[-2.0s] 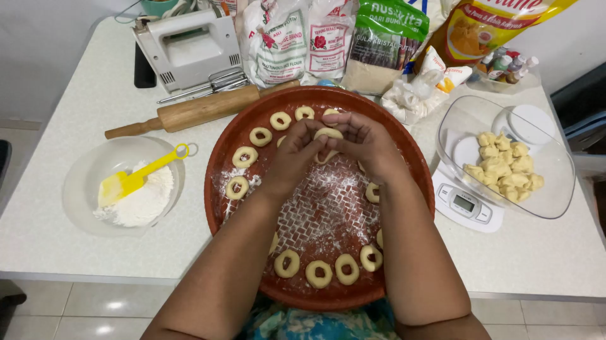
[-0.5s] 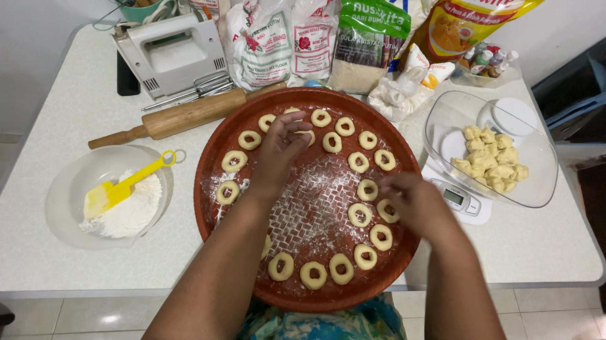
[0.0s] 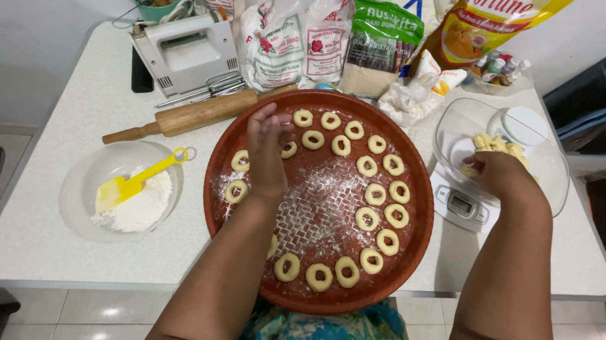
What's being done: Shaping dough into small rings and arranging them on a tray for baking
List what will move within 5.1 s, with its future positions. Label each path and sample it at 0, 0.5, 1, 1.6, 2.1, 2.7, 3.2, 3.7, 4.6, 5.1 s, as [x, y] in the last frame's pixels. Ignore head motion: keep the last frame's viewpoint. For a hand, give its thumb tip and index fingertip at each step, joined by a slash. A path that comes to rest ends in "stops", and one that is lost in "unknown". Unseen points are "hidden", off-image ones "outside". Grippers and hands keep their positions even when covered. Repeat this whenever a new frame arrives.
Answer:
pale yellow dough piece: [471, 170] [508, 143] [421, 80] [323, 139] [312, 138] [304, 136] [318, 138] [322, 137] [312, 138] [318, 136]
left hand: [274, 117]/[274, 107] [265, 119]/[268, 108] [272, 118]/[275, 105] [325, 143]/[320, 127] [305, 139]/[310, 121] [305, 134]/[296, 123] [318, 143]/[317, 129] [323, 143]/[321, 118] [312, 142]/[305, 128] [318, 140]/[319, 127]
right hand: [480, 173]/[465, 166] [512, 140]/[515, 138] [429, 90]/[430, 77] [322, 139]/[328, 117] [315, 140]/[318, 132] [309, 148]/[309, 134] [319, 137]/[312, 123] [322, 138]/[329, 126] [318, 143]/[310, 126] [331, 136]/[325, 132]

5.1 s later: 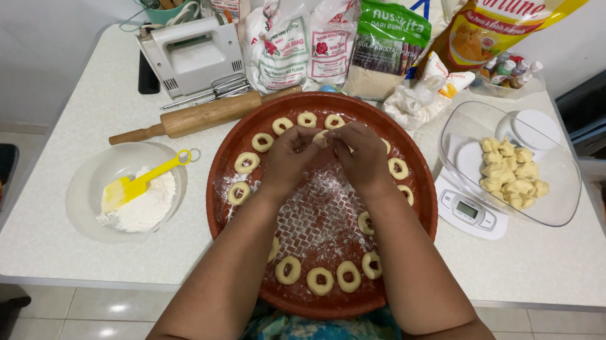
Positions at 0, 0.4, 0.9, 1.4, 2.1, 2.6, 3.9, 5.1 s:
pale yellow dough piece: [321, 139] [314, 137] [320, 140] [321, 141] [321, 143] [314, 140] [309, 139] [317, 137]
left hand: [321, 143]/[322, 130] [315, 140]/[309, 133] [320, 147]/[316, 134] [322, 144]/[315, 137] [324, 143]/[325, 134] [309, 145]/[310, 132] [313, 137]/[314, 131] [316, 134]/[315, 128]
right hand: [334, 139]/[329, 135] [314, 142]/[323, 119] [324, 139]/[326, 129] [331, 142]/[327, 138] [329, 143]/[327, 138] [320, 144]/[323, 129] [313, 149]/[308, 139] [327, 137]/[320, 131]

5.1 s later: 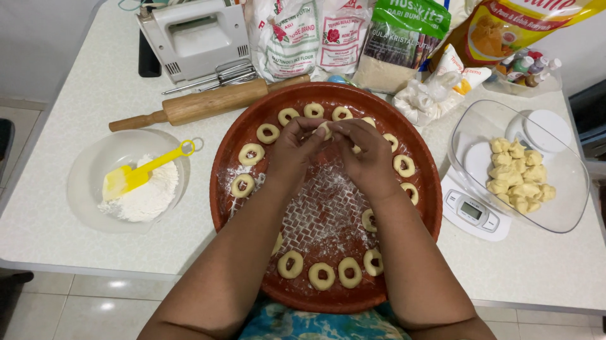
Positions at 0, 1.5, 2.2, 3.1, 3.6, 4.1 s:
pale yellow dough piece: [324, 131] [329, 139] [334, 138] [328, 134] [331, 143] [329, 142]
left hand: [323, 128]/[322, 122] [323, 126]/[333, 124] [331, 131]/[337, 118] [319, 127]/[330, 123] [326, 128]/[334, 132] [326, 127]/[333, 128]
right hand: [335, 132]/[328, 126] [331, 138]/[335, 129] [338, 131]/[338, 124] [352, 129]/[343, 117] [334, 137]/[336, 136] [334, 138]/[333, 131]

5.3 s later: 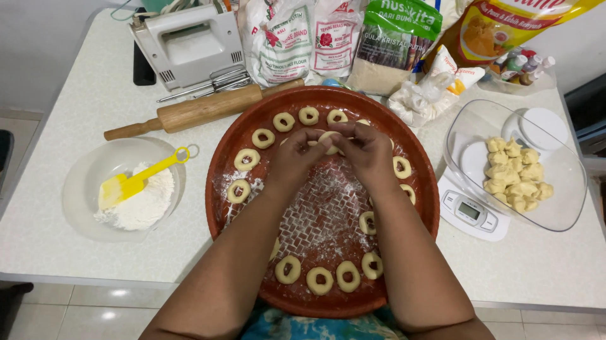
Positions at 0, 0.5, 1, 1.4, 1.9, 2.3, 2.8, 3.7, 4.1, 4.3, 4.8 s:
left hand: [332, 140]/[330, 133] [327, 134]/[324, 124] [336, 140]/[331, 132] [329, 136]/[327, 132] [332, 139]/[330, 142] [333, 144]/[337, 142] [314, 132]/[332, 119] [320, 131]/[332, 136] [315, 129]/[327, 135] [296, 123]/[319, 113] [303, 128]/[326, 123]
right hand: [331, 136]/[333, 123] [325, 138]/[328, 124] [329, 140]/[330, 126] [329, 141]/[331, 133] [339, 138]/[338, 131] [333, 138]/[335, 115] [343, 136]/[348, 104] [338, 131]/[366, 90] [340, 132]/[365, 91] [326, 152]/[337, 100] [337, 143]/[365, 92]

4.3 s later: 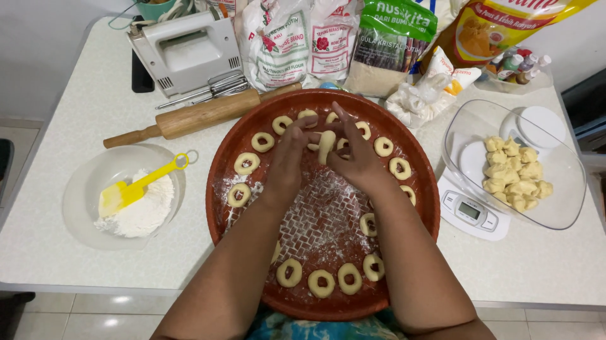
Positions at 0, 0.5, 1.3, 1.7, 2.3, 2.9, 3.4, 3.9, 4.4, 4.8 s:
left hand: [295, 128]/[317, 118] [302, 134]/[324, 128] [309, 136]/[328, 132] [305, 131]/[326, 127] [310, 135]/[327, 131] [306, 132]/[333, 133] [319, 141]/[331, 151] [312, 136]/[330, 139] [308, 129]/[330, 139] [324, 143]/[327, 147]
right hand: [325, 156]/[335, 105] [337, 146]/[363, 95] [340, 144]/[370, 92] [341, 147]/[369, 91] [324, 151]/[353, 94] [338, 145]/[365, 95] [336, 134]/[378, 91] [329, 147]/[358, 93] [321, 154]/[344, 97] [326, 150]/[324, 143]

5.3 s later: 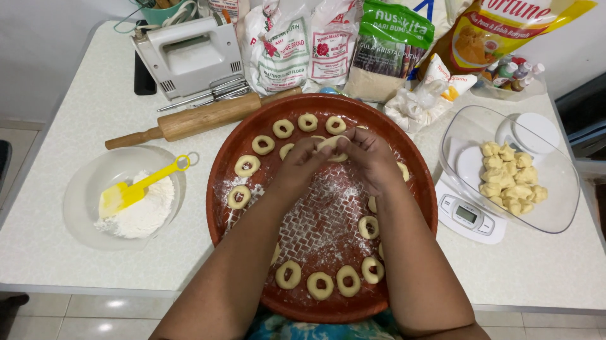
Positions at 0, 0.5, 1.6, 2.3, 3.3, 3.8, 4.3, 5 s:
pale yellow dough piece: [333, 148] [332, 153] [328, 151] [329, 153] [330, 155] [332, 155] [377, 138] [347, 250]
left hand: [328, 149]/[330, 151] [326, 152]/[331, 137] [321, 143]/[324, 129] [326, 147]/[324, 132] [328, 154]/[327, 136] [329, 155]/[327, 131] [310, 138]/[303, 120] [303, 134]/[292, 115]
right hand: [337, 139]/[335, 141] [325, 147]/[327, 145] [333, 140]/[325, 137] [330, 145]/[325, 140] [336, 142]/[333, 134] [330, 148]/[328, 139] [377, 132]/[379, 124] [345, 249]/[337, 240]

